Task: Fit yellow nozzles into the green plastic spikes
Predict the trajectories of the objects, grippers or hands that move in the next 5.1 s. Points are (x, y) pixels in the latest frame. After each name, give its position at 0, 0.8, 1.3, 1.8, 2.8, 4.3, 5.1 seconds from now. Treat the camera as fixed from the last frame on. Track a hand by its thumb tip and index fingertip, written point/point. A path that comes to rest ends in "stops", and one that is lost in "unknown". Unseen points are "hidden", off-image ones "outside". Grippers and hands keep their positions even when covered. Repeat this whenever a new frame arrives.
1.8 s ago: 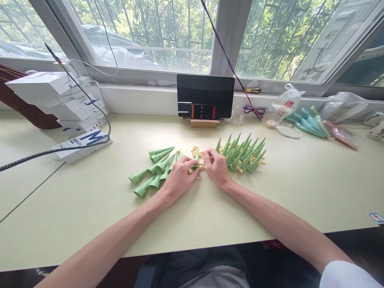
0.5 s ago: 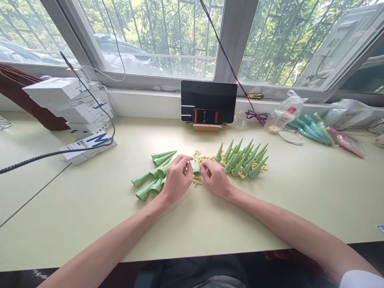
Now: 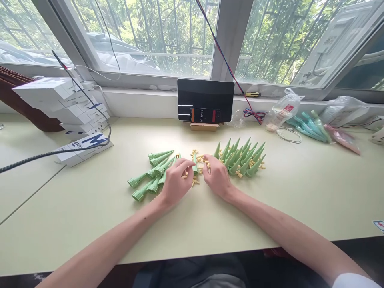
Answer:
left hand: (190, 168)/(197, 168) (198, 182)/(207, 184) (198, 183)/(208, 185) (199, 182)/(208, 185) (199, 183)/(207, 186) (196, 184)/(204, 187) (196, 185)/(203, 188)
right hand: (206, 165)/(201, 157) (207, 169)/(198, 164) (207, 169)/(197, 164) (207, 169)/(197, 163) (205, 164)/(200, 166) (203, 168)/(193, 163) (203, 169)/(195, 167)

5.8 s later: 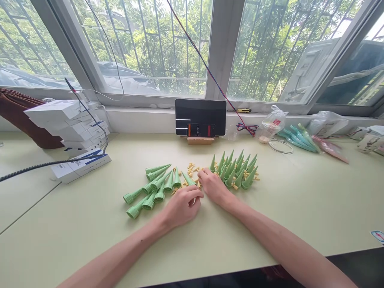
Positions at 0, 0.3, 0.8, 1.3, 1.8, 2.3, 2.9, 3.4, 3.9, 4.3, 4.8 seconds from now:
green plastic spike: (188, 179) (188, 179) (188, 179) (188, 179) (190, 185) (189, 184) (186, 175) (189, 178) (190, 174) stops
left hand: (195, 199)/(202, 203) (195, 199)/(202, 202) (195, 199)/(202, 203) (197, 192)/(203, 194) (195, 188)/(198, 183) (191, 187)/(196, 184) (190, 181)/(193, 179) (193, 181)/(194, 177) (195, 181)/(197, 178) (194, 180)/(194, 176) (196, 182)/(193, 172)

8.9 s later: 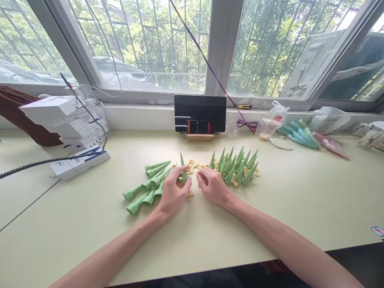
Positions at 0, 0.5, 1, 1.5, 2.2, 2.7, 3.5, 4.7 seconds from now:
left hand: (191, 178)/(191, 169) (190, 178)/(191, 170) (190, 177)/(191, 171) (191, 177)/(191, 171) (191, 177)/(191, 170) (192, 177)/(191, 170) (193, 177)/(189, 166) (194, 173)/(191, 178)
right hand: (199, 176)/(198, 181) (199, 173)/(195, 173) (199, 172)/(195, 173) (198, 172)/(195, 174) (200, 171)/(196, 173) (196, 174)/(194, 175) (196, 175)/(193, 174) (195, 178)/(195, 178)

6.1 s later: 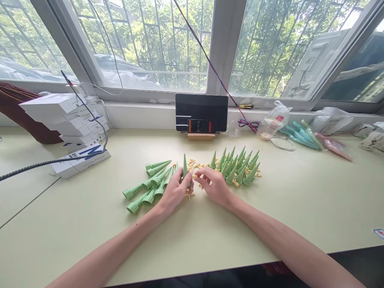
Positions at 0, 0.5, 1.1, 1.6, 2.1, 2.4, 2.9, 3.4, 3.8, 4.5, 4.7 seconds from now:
right hand: (196, 177)/(195, 179) (195, 178)/(196, 180) (195, 178)/(197, 182) (196, 178)/(195, 180) (196, 179)/(194, 180) (196, 178)/(194, 179) (195, 178)/(195, 181) (196, 177)/(201, 186) (194, 179)/(195, 180) stops

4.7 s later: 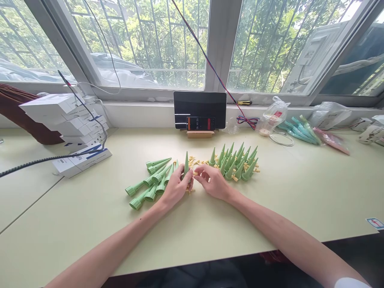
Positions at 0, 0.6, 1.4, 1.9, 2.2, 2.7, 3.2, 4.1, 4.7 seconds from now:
right hand: (195, 176)/(196, 175) (197, 173)/(201, 183) (196, 175)/(195, 175) (195, 174)/(198, 180) (194, 179)/(197, 182) (195, 176)/(203, 183) (195, 176)/(195, 178) stops

